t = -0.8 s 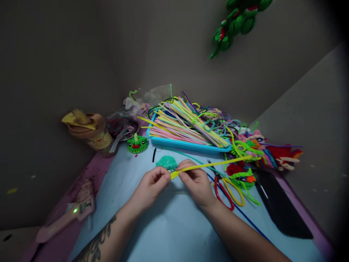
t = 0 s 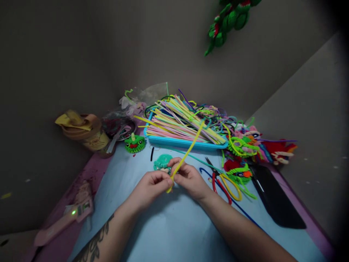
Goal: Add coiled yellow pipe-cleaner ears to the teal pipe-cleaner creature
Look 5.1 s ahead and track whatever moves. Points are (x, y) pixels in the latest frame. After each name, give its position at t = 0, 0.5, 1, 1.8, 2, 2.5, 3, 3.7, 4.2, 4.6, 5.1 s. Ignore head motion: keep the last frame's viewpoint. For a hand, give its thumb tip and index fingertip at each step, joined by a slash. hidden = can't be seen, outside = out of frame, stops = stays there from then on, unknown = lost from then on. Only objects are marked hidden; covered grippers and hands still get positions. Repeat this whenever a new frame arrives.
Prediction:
yellow pipe cleaner: (183, 159) (183, 160) (194, 172) (174, 199) (182, 194) (190, 169) (185, 169) (184, 169) (185, 173) (185, 171) (183, 185)
left hand: (175, 179)/(171, 190) (175, 179)/(171, 187) (173, 175)/(168, 183) (168, 171)/(166, 176) (166, 170)/(165, 176) (168, 176)/(164, 182) (174, 180)/(173, 186) (173, 177)/(170, 185) (174, 179)/(172, 185) (175, 179)/(172, 185) (169, 171)/(168, 178)
right hand: (174, 177)/(172, 177) (173, 177)/(173, 178) (176, 174)/(177, 176) (169, 185)/(165, 177) (171, 182)/(168, 178) (178, 173)/(177, 173) (172, 181)/(172, 179) (172, 177)/(172, 176) (172, 178)/(172, 180) (173, 176)/(172, 178) (172, 179)/(168, 174)

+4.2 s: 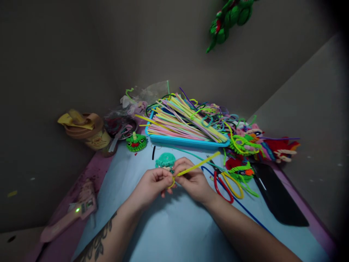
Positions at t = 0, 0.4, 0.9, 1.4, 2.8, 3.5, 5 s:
yellow pipe cleaner: (187, 171) (187, 169) (185, 183) (177, 188) (168, 165) (167, 168) (169, 163)
left hand: (176, 178)/(174, 183) (177, 178)/(174, 183) (171, 169)/(170, 176) (168, 169)/(167, 174) (169, 172)/(167, 176) (172, 171)/(170, 167) (173, 175)/(172, 172)
right hand: (174, 176)/(174, 178) (175, 175)/(174, 176) (174, 177)/(170, 172) (171, 184)/(168, 172) (178, 167)/(177, 169) (178, 170)/(176, 171) (176, 166)/(178, 169)

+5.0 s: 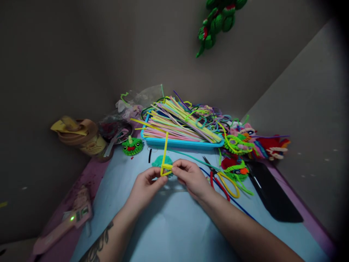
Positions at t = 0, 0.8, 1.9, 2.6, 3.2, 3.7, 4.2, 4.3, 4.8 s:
yellow pipe cleaner: (164, 166) (168, 171) (176, 173) (175, 173) (176, 170) (177, 169) (174, 170) (174, 170) (177, 175)
left hand: (168, 178)/(167, 175) (160, 169)/(161, 173) (168, 175)/(166, 179) (166, 176)/(165, 176) (168, 178)/(167, 177) (168, 177)/(169, 176) (169, 178)/(169, 182) stops
right hand: (171, 168)/(174, 172) (167, 174)/(166, 172) (167, 174)/(167, 174) (168, 173)/(168, 174) (168, 173)/(169, 176) (171, 169)/(172, 173) (173, 165)/(175, 169) (173, 166)/(175, 170) (169, 175)/(170, 179)

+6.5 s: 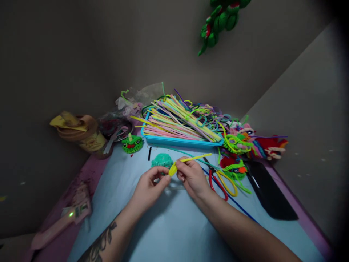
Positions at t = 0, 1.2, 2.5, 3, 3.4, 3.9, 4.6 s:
yellow pipe cleaner: (174, 167) (169, 169) (167, 172) (168, 173) (170, 169) (170, 171) (168, 173)
left hand: (171, 177)/(170, 175) (165, 173)/(163, 172) (167, 175)/(163, 173) (167, 176)/(166, 171) (166, 173)/(165, 177) (166, 175)/(165, 180) (167, 174)/(167, 178)
right hand: (175, 163)/(178, 168) (166, 173)/(168, 179) (167, 174)/(168, 176) (171, 170)/(171, 172) (174, 166)/(175, 169) (172, 168)/(175, 172) (168, 173)/(170, 176)

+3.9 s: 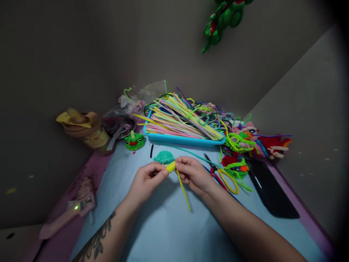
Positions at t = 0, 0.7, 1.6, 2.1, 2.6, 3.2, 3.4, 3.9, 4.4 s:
left hand: (168, 170)/(167, 175) (169, 170)/(169, 173) (168, 169)/(169, 174) (172, 171)/(175, 174) (172, 169)/(172, 177) (174, 172)/(175, 174) (171, 171)/(172, 171) (169, 170)/(169, 173) (172, 172)/(170, 174)
right hand: (174, 163)/(177, 168) (171, 168)/(172, 171) (168, 168)/(171, 170) (171, 166)/(173, 169) (175, 162)/(174, 165) (174, 167)/(176, 172) (173, 168)/(174, 173) stops

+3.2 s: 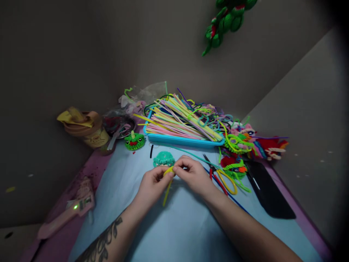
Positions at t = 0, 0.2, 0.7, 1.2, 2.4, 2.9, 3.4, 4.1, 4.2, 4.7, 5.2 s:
yellow pipe cleaner: (169, 172) (169, 171) (169, 169) (169, 169) (170, 166) (172, 168) (172, 170) (172, 170) (173, 170) (171, 167) (174, 164)
left hand: (174, 173)/(175, 174) (171, 172)/(172, 172) (169, 170)/(169, 174) (172, 172)/(170, 174) (171, 170)/(170, 182) (170, 173)/(169, 183) (170, 173)/(168, 185) (169, 174)/(168, 185) (169, 175)/(167, 186) (169, 172)/(166, 183) (172, 176)/(173, 174)
right hand: (174, 167)/(176, 173) (173, 168)/(174, 173) (173, 169)/(174, 174) (170, 169)/(172, 172) (174, 162)/(175, 166) (175, 161)/(176, 166) (176, 166)/(173, 164) (179, 162)/(176, 162) (177, 163)/(178, 167) (175, 163)/(174, 167) (174, 164)/(179, 170)

